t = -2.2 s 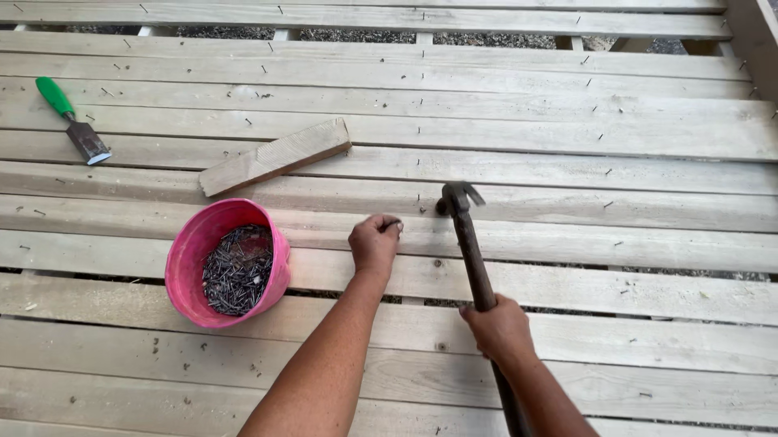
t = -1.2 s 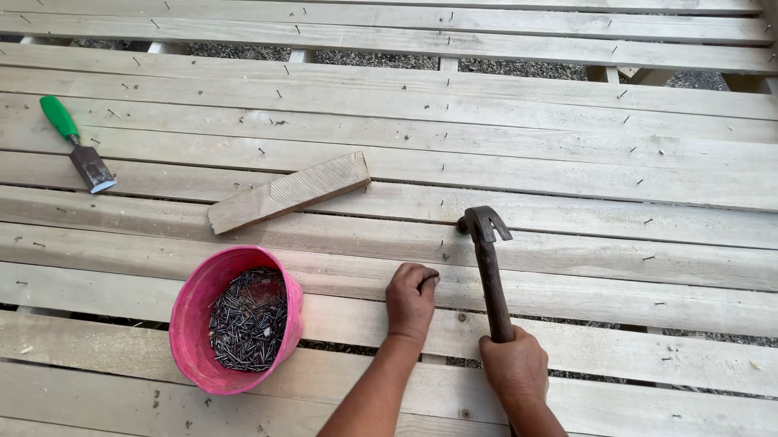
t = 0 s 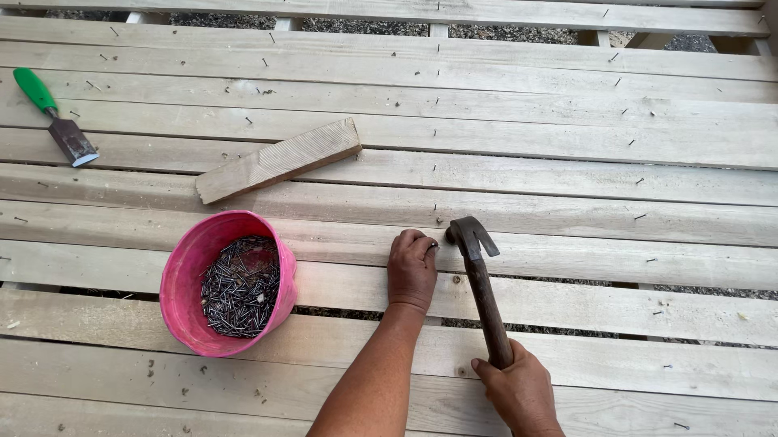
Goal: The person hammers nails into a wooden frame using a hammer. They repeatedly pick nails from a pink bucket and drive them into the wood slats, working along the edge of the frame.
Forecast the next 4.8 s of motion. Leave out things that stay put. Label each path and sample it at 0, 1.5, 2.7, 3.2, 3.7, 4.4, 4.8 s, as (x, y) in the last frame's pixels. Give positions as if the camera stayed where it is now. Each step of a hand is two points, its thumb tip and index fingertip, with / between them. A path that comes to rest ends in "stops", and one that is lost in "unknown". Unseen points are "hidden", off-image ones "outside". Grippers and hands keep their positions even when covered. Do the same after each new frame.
claw hammer: (484, 300) (489, 294) (484, 300) (475, 300) (476, 295) (490, 319) (481, 325)
pink bucket of nails: (227, 283) (227, 283) (245, 268) (307, 278) (299, 288) stops
small steel nail: hidden hidden hidden hidden (333, 262) (406, 240) (412, 280)
left hand: (434, 247)/(435, 246) (308, 245)/(312, 235) (300, 260)/(301, 244) (358, 281)/(359, 269) (335, 262)/(337, 258) (401, 241)/(401, 239) (415, 280)/(413, 278)
right hand: (474, 360)/(487, 360) (463, 359)/(477, 369) (468, 351)/(485, 353) (466, 352)/(477, 348) (465, 345)/(479, 342) (476, 372)/(486, 378) (472, 379)/(477, 394)

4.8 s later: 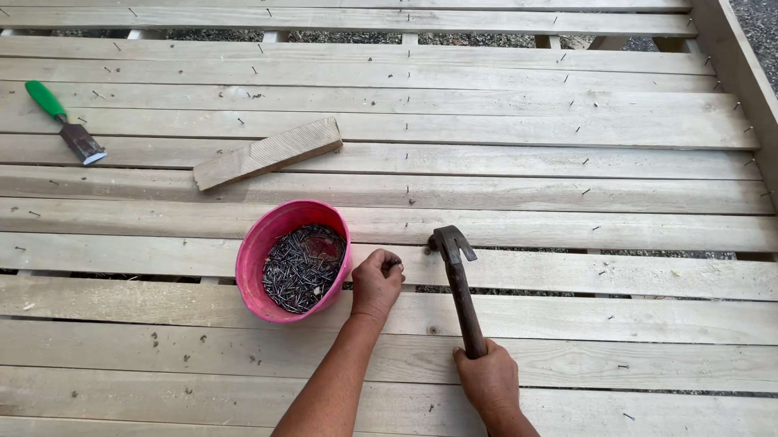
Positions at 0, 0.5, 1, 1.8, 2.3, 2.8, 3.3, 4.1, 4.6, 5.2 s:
claw hammer: (463, 302) (466, 305) (461, 328) (465, 310) (460, 309) (460, 309) (476, 307) stops
small steel nail: hidden hidden hidden hidden hidden hidden hidden (330, 249) (332, 258) (406, 295)
left hand: (401, 264)/(400, 263) (408, 262)/(405, 259) (409, 265)/(408, 260) (341, 248)/(341, 239) (333, 267)/(330, 256) (336, 265)/(330, 252) (337, 268)/(334, 254) (329, 252)/(335, 242) (331, 261)/(333, 248) (404, 295)/(405, 293)
right hand: (457, 352)/(462, 365) (458, 356)/(465, 365) (453, 377)/(469, 381) (453, 363)/(466, 372) (448, 361)/(461, 366) (448, 358)/(461, 363) (461, 357)/(475, 363) (465, 360)/(473, 365) stops

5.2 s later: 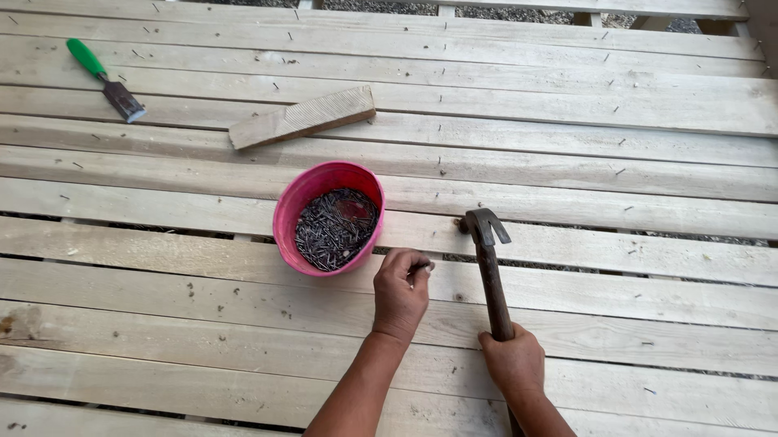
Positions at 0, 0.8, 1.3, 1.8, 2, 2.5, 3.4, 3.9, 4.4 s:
claw hammer: (492, 283) (486, 321) (486, 329) (483, 334) (482, 342) (486, 336) (479, 325) (483, 328) (482, 320)
left hand: (427, 267)/(427, 264) (428, 276)/(428, 273) (434, 277)/(432, 274) (434, 277)/(434, 273) (433, 277)/(432, 274) (419, 270)/(423, 267) (345, 238)/(347, 232) (340, 214)/(339, 212) (343, 213)/(345, 207)
right hand: (481, 336)/(485, 346) (475, 377)/(482, 389) (473, 385)/(483, 393) (474, 390)/(490, 391) (473, 394)/(489, 395) (475, 390)/(487, 389) (478, 385)/(488, 386) (482, 387)/(495, 388) (480, 377)/(491, 379)

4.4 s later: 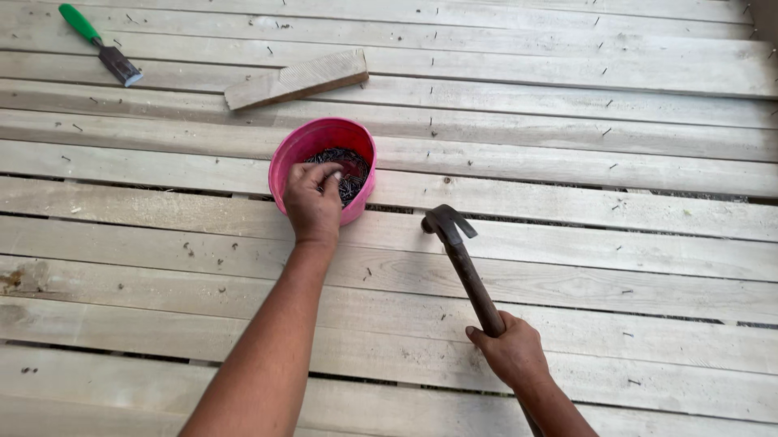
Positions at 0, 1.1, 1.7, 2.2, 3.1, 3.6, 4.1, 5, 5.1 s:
claw hammer: (472, 280) (478, 274) (478, 277) (474, 326) (474, 318) (482, 323) (475, 308) stops
pink bucket of nails: (322, 172) (322, 172) (322, 172) (322, 172) (322, 172) (322, 172) (322, 172) (320, 212) (320, 216)
small steel nail: (339, 174) (410, 264) (417, 268) (419, 269) (399, 267) (401, 267) (408, 268) (421, 271) (421, 271)
left hand: (335, 174)/(337, 167) (409, 260)/(413, 258) (417, 268)/(417, 265) (418, 271)/(416, 267) (400, 270)/(400, 269) (402, 270)/(403, 271) (373, 214)/(377, 212) (336, 243)/(337, 235) (334, 249)/(331, 244)
right hand: (470, 333)/(480, 336) (476, 325)/(482, 331) (476, 331)/(483, 338) (469, 381)/(484, 378) (468, 374)/(480, 375) (464, 379)/(478, 386) (465, 357)/(474, 360) (472, 363)/(476, 365) (469, 362)/(474, 363)

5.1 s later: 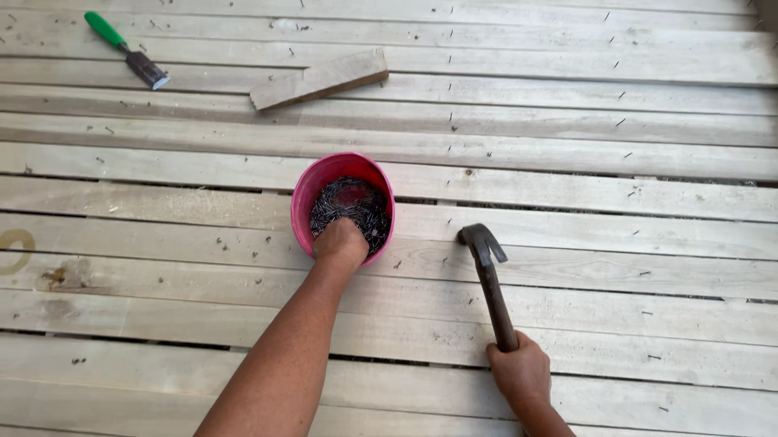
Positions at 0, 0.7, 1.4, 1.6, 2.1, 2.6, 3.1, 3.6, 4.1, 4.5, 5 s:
claw hammer: (494, 295) (491, 291) (490, 284) (490, 285) (491, 289) (493, 290) (495, 289) (504, 310) (505, 331) (501, 340) (491, 346)
small steel nail: hidden hidden hidden hidden hidden (356, 245) (356, 242) (419, 258) (438, 288) stops
left hand: (354, 242)/(350, 238) (357, 251)/(360, 240) (354, 240)/(353, 235) (343, 247)/(347, 236) (351, 251)/(347, 242) (353, 240)/(353, 239) (350, 240)/(358, 235) (416, 257)/(419, 253) (437, 286)/(437, 284) stops
right hand: (491, 349)/(495, 349) (492, 342)/(494, 346) (489, 338)/(494, 341) (488, 338)/(494, 340) (489, 342)/(492, 346) (491, 344)/(495, 347) (493, 343)/(498, 347) (507, 372)/(515, 371) (511, 388)/(516, 393) (502, 396)/(512, 398) (498, 405)/(508, 397)

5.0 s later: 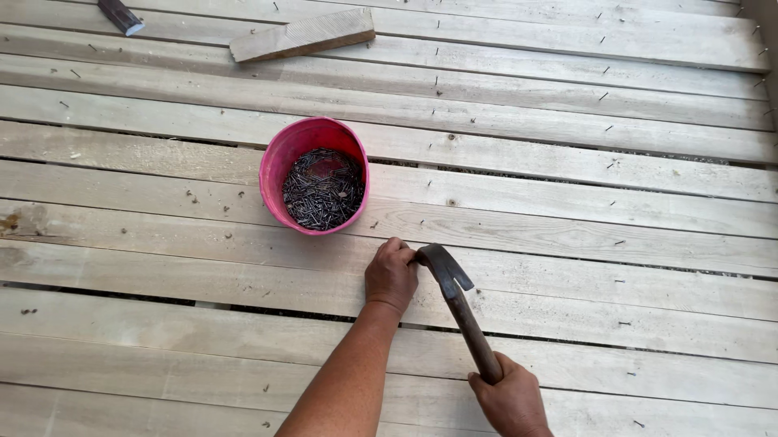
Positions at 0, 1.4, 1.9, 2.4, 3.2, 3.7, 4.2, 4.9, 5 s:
claw hammer: (466, 319) (478, 298) (485, 282) (486, 282) (488, 281) (490, 280) (490, 280) (487, 275) (486, 275)
small steel nail: hidden hidden hidden hidden (342, 207) (340, 214) (336, 213) (384, 276) (382, 278)
left hand: (415, 261)/(416, 260) (397, 260)/(403, 258) (341, 190)/(342, 184) (336, 215)/(341, 206) (336, 211)/(348, 203) (335, 212)/(342, 206) (336, 212)/(340, 212) (373, 291)/(383, 285) (370, 290)/(378, 285)
right hand: (469, 376)/(479, 370) (475, 354)/(484, 349) (483, 337)/(485, 341) (484, 338)/(486, 345) (485, 337)/(488, 340) (487, 336)/(489, 340) (486, 337)/(492, 337) (482, 331)/(486, 333) (482, 331)/(486, 334)

